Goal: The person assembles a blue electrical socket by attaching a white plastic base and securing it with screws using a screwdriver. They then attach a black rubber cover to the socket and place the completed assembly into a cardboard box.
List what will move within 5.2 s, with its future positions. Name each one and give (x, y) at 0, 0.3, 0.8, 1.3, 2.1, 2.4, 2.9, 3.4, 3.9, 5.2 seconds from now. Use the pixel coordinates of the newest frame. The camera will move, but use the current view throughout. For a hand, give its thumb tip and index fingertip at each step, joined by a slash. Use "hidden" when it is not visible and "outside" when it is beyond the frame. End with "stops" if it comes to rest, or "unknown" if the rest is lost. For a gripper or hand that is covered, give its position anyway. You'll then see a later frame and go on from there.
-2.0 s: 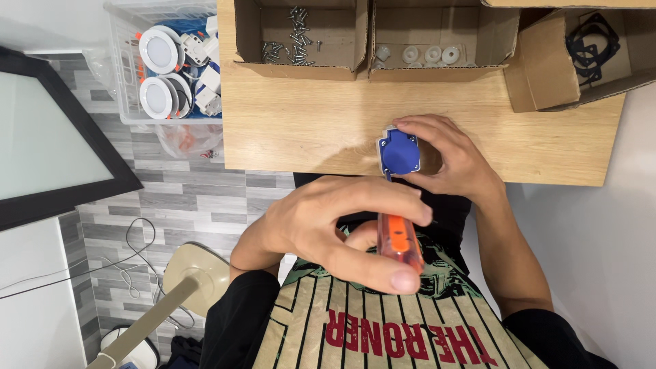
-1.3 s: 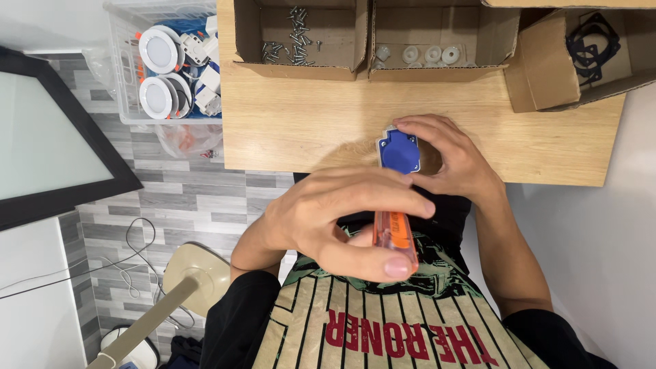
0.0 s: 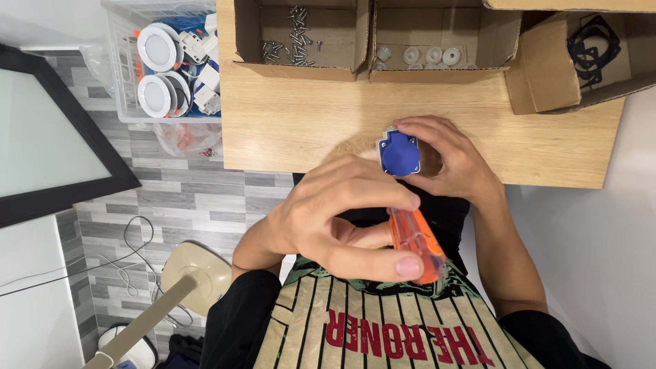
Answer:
orange-handled screwdriver: (408, 228) (398, 223) (404, 223) (395, 222) (406, 214) (400, 214) (399, 208) (395, 198) (393, 187) (355, 132)
blue socket with white base: (400, 154) (399, 152) (398, 152) (397, 153) (398, 151) (398, 152) (399, 154) (400, 154) (399, 157) (422, 164)
left hand: (426, 252)/(417, 233) (411, 263)/(424, 204) (407, 254)/(421, 198) (389, 205)/(413, 223) (397, 190)/(424, 171) (398, 195)/(410, 177) (403, 194)/(408, 181) (397, 186)/(411, 187) (392, 185)/(395, 187) (336, 144)/(353, 140)
right hand: (394, 169)/(399, 127) (396, 173)/(400, 127) (397, 176)/(400, 128) (397, 173)/(399, 128) (404, 159)/(399, 128) (392, 174)/(396, 126) (394, 175)/(398, 128) (402, 170)/(400, 131) (400, 179)/(400, 133) (405, 186)/(433, 136)

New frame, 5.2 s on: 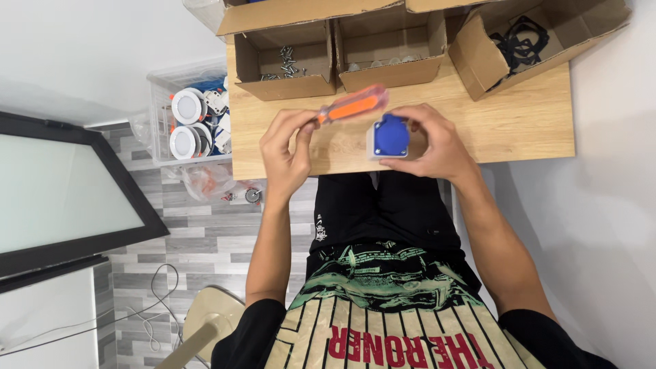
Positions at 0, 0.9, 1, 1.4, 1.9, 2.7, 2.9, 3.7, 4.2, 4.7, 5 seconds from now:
orange-handled screwdriver: (326, 114) (347, 114) stops
blue socket with white base: (390, 138) (399, 126) (398, 128) (390, 127) (384, 133) (379, 152) (378, 150) (374, 154) (374, 161) (368, 162) (362, 166)
left hand: (310, 120)/(320, 113) (329, 119)/(341, 113) (328, 120)/(342, 113) (341, 120)/(347, 109) (372, 140)/(379, 115) (369, 183)/(365, 122) (369, 172)/(365, 127) (367, 176)/(358, 128) (366, 193)/(353, 132) (361, 182)/(353, 146) (354, 189)/(345, 131)
right hand: (380, 162)/(392, 112) (391, 145)/(410, 103) (392, 143)/(409, 103) (389, 138)/(398, 111) (389, 141)/(390, 125) (380, 177)/(395, 133) (378, 184)/(394, 124) (374, 186)/(392, 126) (383, 181)/(384, 138) (384, 178)/(387, 136) (367, 193)/(374, 152)

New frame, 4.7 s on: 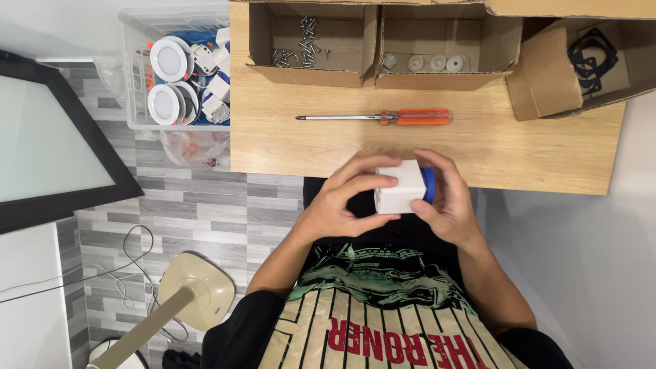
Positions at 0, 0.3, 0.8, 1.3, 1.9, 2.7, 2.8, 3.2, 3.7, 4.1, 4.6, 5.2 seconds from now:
blue socket with white base: (404, 187) (397, 192) (377, 193) (162, 111) (191, 94) hidden hidden hidden hidden hidden hidden hidden
blue socket with black terminal back: hidden hidden hidden hidden hidden hidden hidden hidden hidden outside (413, 174) (413, 170)
left hand: (399, 217)/(399, 177) (389, 223)/(383, 147) (364, 216)/(367, 192) (184, 135)/(139, 107) (188, 92)/(179, 96) outside outside outside outside (383, 30)/outside (418, 195)/(416, 157) (431, 191)/(413, 157)
right hand: (416, 202)/(422, 150) (394, 218)/(412, 175) (391, 204)/(397, 153) (389, 191)/(384, 165) (394, 182)/(388, 161) (396, 185)/(388, 165) (397, 185)/(389, 164) (400, 185)/(390, 166) (400, 182)/(393, 166) (414, 184)/(405, 169) (609, 84)/(621, 61) (572, 58)/(554, 48)

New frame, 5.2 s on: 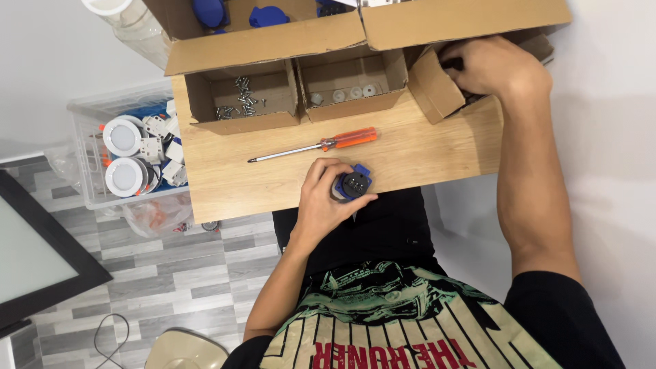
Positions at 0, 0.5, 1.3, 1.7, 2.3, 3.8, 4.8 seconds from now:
blue socket with black terminal back: (353, 183) (350, 182) (342, 184) (340, 183) (341, 181) (344, 171) (347, 169)
black rubber gasket: hidden hidden (477, 68) (506, 90) (376, 189) (351, 193) (349, 173)
left hand: (375, 198)/(351, 172) (373, 193)/(345, 172) (373, 201)/(336, 168) (354, 204)/(329, 174) (349, 197)/(337, 171) (341, 194)/(345, 194) (345, 184)/(344, 179)
right hand: (451, 71)/(439, 66) (467, 67)/(466, 73) (457, 69)/(465, 56) (526, 92)/(516, 73) (382, 188)/(388, 182) (361, 202)/(365, 192) (359, 184)/(360, 178)

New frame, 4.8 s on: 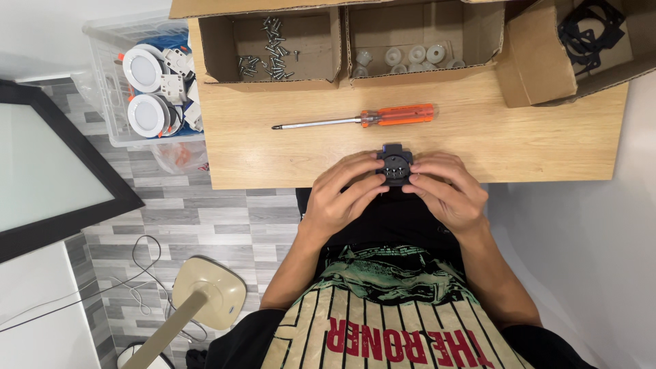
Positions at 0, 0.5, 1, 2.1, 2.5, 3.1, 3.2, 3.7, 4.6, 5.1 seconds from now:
left hand: (388, 183)/(388, 177) (388, 183)/(387, 177) (388, 185)/(387, 177) (386, 182)/(384, 182) (386, 183)/(383, 183) (390, 188)/(383, 188) (390, 186)/(381, 186) (390, 185)/(376, 170) (390, 188)/(379, 162) (384, 169)/(386, 169)
right hand: (404, 181)/(406, 174) (400, 180)/(404, 174) (402, 182)/(405, 177) (398, 180)/(401, 179) (400, 179)/(403, 178) (399, 183)/(403, 180) (398, 183)/(398, 181) (412, 162)/(409, 147) (404, 161)/(403, 162) (405, 161)/(405, 164)

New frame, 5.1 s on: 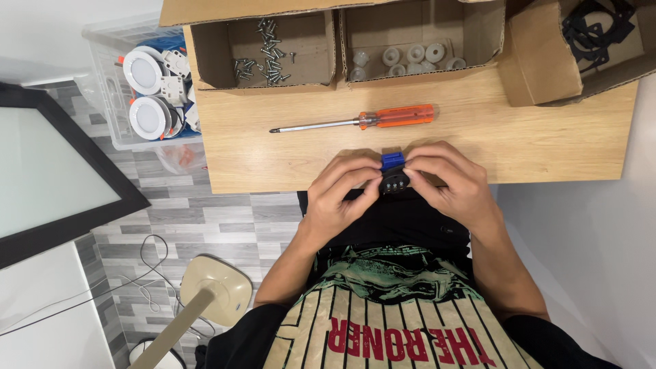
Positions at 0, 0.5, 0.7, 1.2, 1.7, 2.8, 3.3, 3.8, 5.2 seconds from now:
blue socket with black terminal back: (393, 174) (392, 174) (392, 172) (394, 171) (395, 182) (370, 189) (357, 191) (339, 183) (409, 182)
black rubber gasket: (393, 177) (392, 176) (392, 175) (394, 174) (394, 186) (369, 193) (356, 193) (338, 185) hidden
left hand: (381, 173)/(383, 173) (380, 170)/(381, 169) (377, 168)/(377, 166) (381, 172)/(381, 162) (383, 186)/(382, 161) (366, 216)/(360, 162) (348, 211)/(342, 164) (340, 209)/(320, 153) (416, 212)/(418, 182)
right hand: (404, 164)/(404, 167) (405, 164)/(403, 168) (405, 162)/(404, 164) (408, 160)/(407, 157) (412, 176)/(408, 171) unknown

